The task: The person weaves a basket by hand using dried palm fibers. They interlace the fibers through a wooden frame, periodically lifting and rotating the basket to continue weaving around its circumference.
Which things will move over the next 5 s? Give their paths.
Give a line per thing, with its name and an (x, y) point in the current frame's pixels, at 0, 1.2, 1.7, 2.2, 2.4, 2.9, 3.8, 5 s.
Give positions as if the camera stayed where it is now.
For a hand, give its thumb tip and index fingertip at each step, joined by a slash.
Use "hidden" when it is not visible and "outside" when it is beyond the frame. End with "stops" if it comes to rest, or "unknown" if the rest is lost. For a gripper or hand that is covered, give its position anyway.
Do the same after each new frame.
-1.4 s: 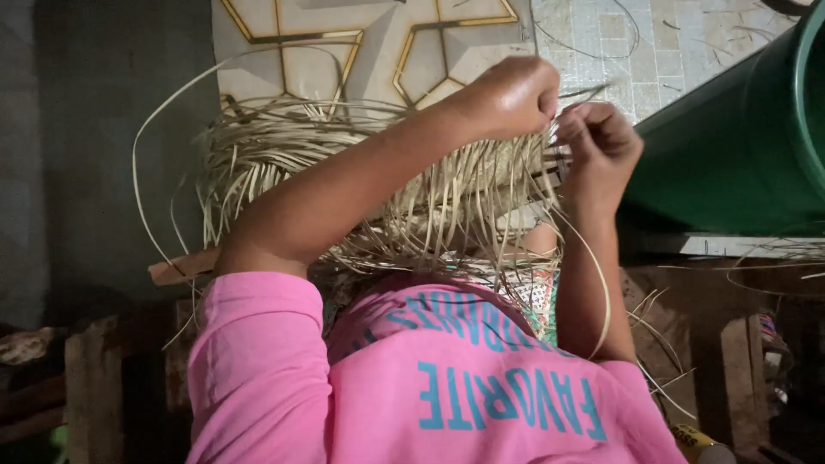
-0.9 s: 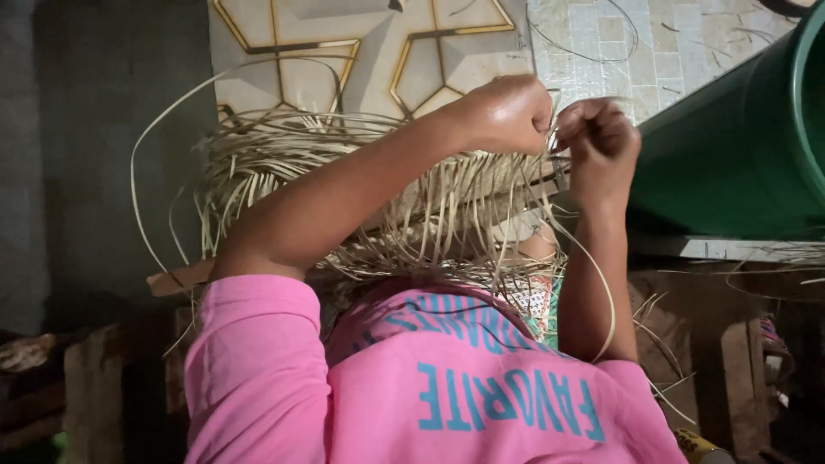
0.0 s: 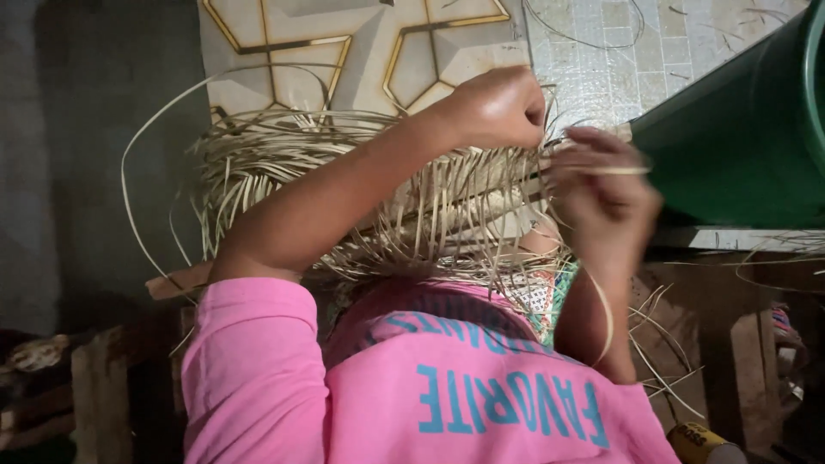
woven palm fiber basket on wooden frame: (374, 191) (371, 194) (368, 196) (359, 197) (356, 201) (356, 208) (355, 201) (373, 220)
left hand: (528, 134)/(525, 146) (517, 121)/(519, 142) (523, 124)/(531, 141) (525, 135)/(517, 143) (540, 124)/(519, 141) (526, 129)/(526, 140) (541, 131)/(545, 133) (526, 131)/(541, 146)
right hand: (566, 169)/(559, 161) (716, 123)/(713, 115) (547, 137)/(557, 133) (606, 106)/(607, 120) (528, 188)/(528, 187) (546, 188)/(542, 197) (533, 174)/(541, 179) (566, 148)/(567, 146)

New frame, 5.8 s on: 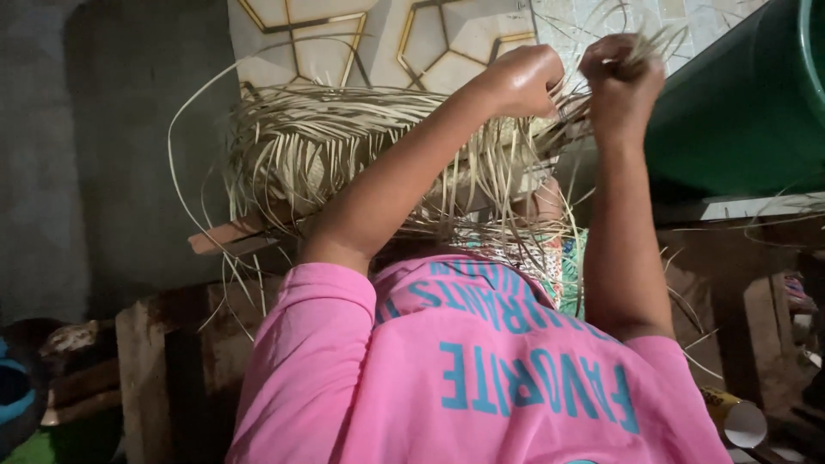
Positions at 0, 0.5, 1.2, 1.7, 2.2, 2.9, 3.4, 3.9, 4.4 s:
woven palm fiber basket on wooden frame: (393, 160) (405, 153) (401, 146) (401, 142) (410, 140) (400, 144) (403, 149) (404, 152) (412, 145)
left hand: (560, 120)/(538, 95) (549, 102)/(539, 102) (531, 81)/(542, 90) (550, 68)/(554, 78) outside (530, 80)/(530, 85) (519, 67)/(512, 70) (548, 30)/(547, 38) (578, 74)/(568, 74)
right hand: (597, 48)/(586, 52) (549, 143)/(550, 144) (656, 55)/(657, 48) (561, 140)/(557, 138) (584, 248)/(572, 233) (552, 94)/(554, 104) (541, 97)/(541, 109) (540, 97)/(547, 112) (542, 100)/(551, 107)

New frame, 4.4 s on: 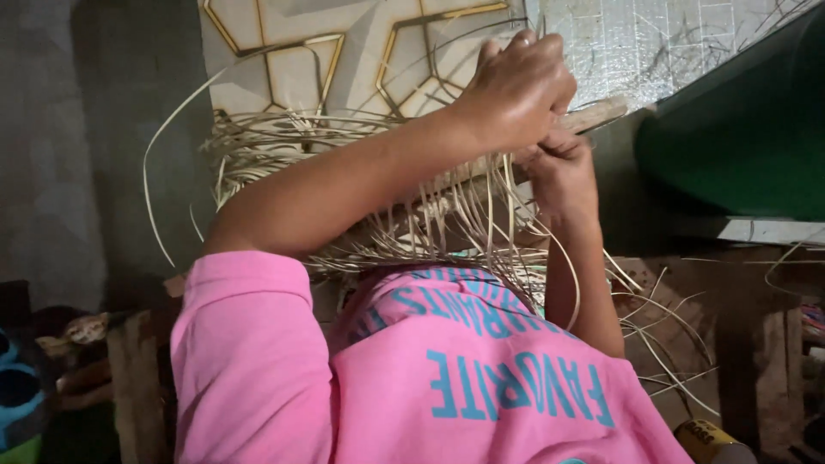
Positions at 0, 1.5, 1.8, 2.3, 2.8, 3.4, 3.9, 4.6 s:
left hand: (556, 119)/(544, 119) (524, 106)/(516, 111) (534, 113)/(520, 114) (524, 90)/(507, 101) (393, 24)/(383, 51) (503, 98)/(512, 105) (401, 11)/(401, 25) (514, 121)/(493, 112)
right hand: (515, 146)/(523, 156) (522, 135)/(527, 139) (523, 138)/(532, 145) (530, 130)/(534, 149) (529, 130)/(533, 138) (530, 129)/(534, 140) (531, 128)/(532, 139) (539, 133)/(534, 137)

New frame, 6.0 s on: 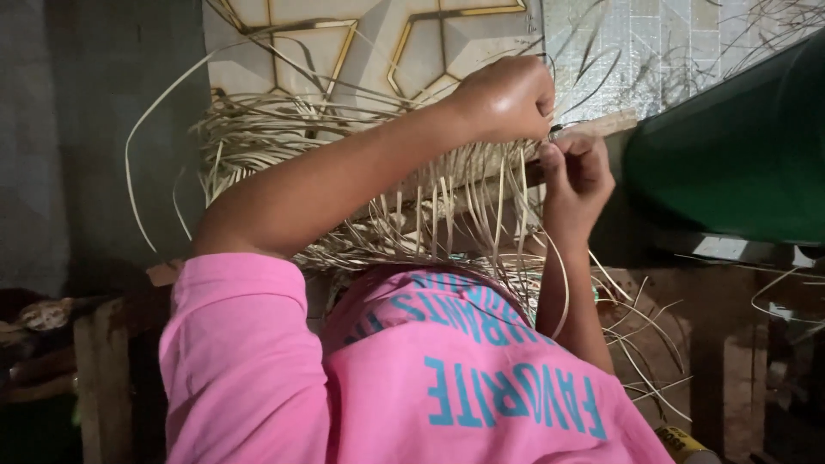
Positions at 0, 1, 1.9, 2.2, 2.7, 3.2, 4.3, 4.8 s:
left hand: (531, 122)/(524, 128) (529, 132)/(529, 138) (590, 41)/(566, 42) (519, 95)/(511, 107) (529, 103)/(532, 105) (521, 103)/(516, 114) (533, 123)/(517, 128) (539, 124)/(533, 138)
right hand: (549, 146)/(553, 162) (614, 80)/(612, 97) (543, 124)/(537, 142) (542, 123)/(541, 141) (536, 129)/(540, 128) (550, 125)/(557, 134) (604, 145)/(595, 147) (542, 153)/(542, 161)

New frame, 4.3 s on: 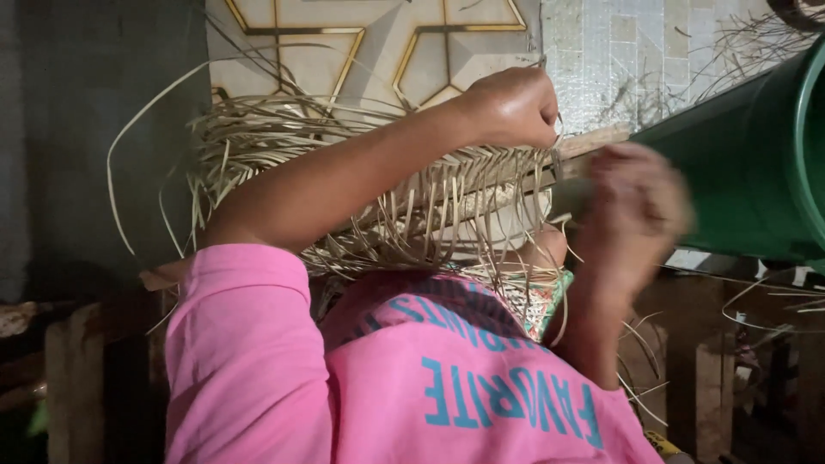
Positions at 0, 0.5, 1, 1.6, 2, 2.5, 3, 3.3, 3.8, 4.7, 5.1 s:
woven palm fiber basket on wooden frame: (374, 184) (372, 185) (370, 186) (372, 184) (374, 182) (375, 182) (374, 182) (378, 181) (383, 183) (379, 185) (389, 193)
left hand: (539, 135)/(525, 140) (544, 137)/(540, 150) (529, 137)/(539, 142) (529, 137)/(535, 144) (542, 132)/(546, 143) (527, 134)/(531, 140) (527, 118)/(537, 135) (592, 58)/(589, 80) (558, 68)/(599, 76) (475, 234)/(483, 196) (476, 243)/(496, 222)
right hand: (609, 158)/(601, 160) (548, 164)/(548, 172) (609, 116)/(615, 124) (609, 117)/(609, 133) (553, 195)/(559, 188) (598, 108)/(589, 123) (598, 218)/(588, 201) (532, 200)/(518, 182) (556, 185)/(554, 181) (545, 150)/(543, 140) (569, 135)/(557, 126)

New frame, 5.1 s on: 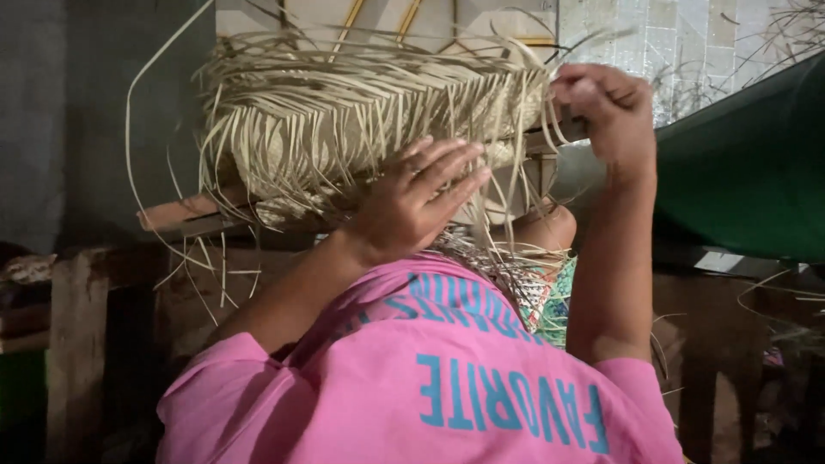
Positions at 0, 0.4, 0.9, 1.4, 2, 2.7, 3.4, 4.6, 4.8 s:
woven palm fiber basket on wooden frame: (376, 137) (422, 111) (425, 106) (406, 93) (411, 87) (392, 112) (410, 88) (392, 80) (389, 80)
left hand: (463, 192)/(482, 167) (366, 211)/(369, 197) (221, 148)/(193, 125) (250, 156)/(228, 139) (388, 209)/(388, 206) (301, 332)/(302, 322) (85, 283)/(6, 191) (502, 181)/(504, 166) (513, 175)/(508, 141)
right hand: (573, 83)/(560, 75) (580, 119)/(589, 121) (575, 107)/(582, 110) (574, 104)/(575, 122) (584, 98)/(583, 119) (590, 83)/(587, 110) (602, 101)/(603, 106) (578, 118)/(575, 133) (579, 118)/(575, 135)

